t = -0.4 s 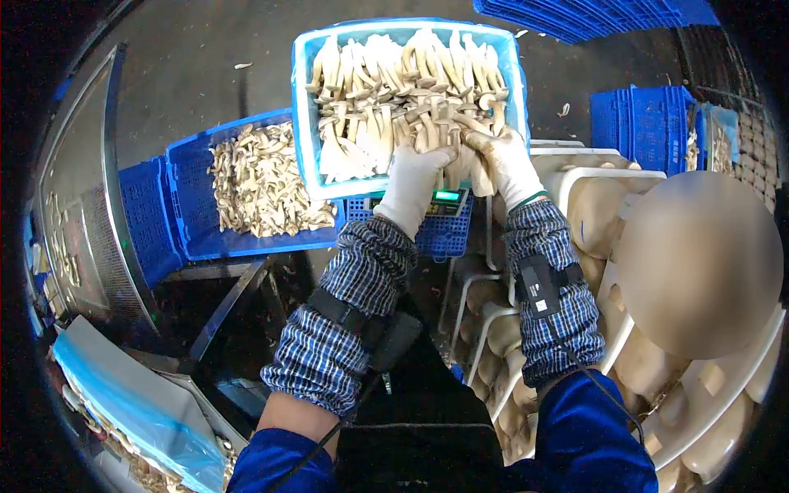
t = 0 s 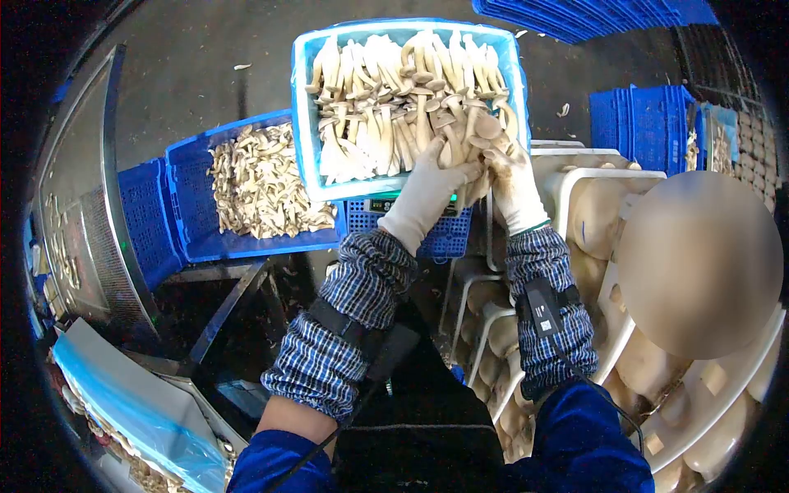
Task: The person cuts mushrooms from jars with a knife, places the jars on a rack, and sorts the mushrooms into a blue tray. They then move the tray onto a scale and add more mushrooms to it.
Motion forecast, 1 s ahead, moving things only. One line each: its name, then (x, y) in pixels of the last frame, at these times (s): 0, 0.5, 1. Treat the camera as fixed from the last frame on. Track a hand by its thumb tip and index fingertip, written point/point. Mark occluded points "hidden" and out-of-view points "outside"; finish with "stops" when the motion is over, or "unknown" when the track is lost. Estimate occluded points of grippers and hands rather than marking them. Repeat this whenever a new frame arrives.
bunch of king oyster mushrooms: (472, 150) (479, 155) (418, 289)
left hand: (475, 165)/(454, 143) (475, 171)/(458, 146) (398, 328)/(380, 254)
right hand: (481, 150)/(482, 134) (490, 164)/(492, 138) (420, 321)/(445, 226)

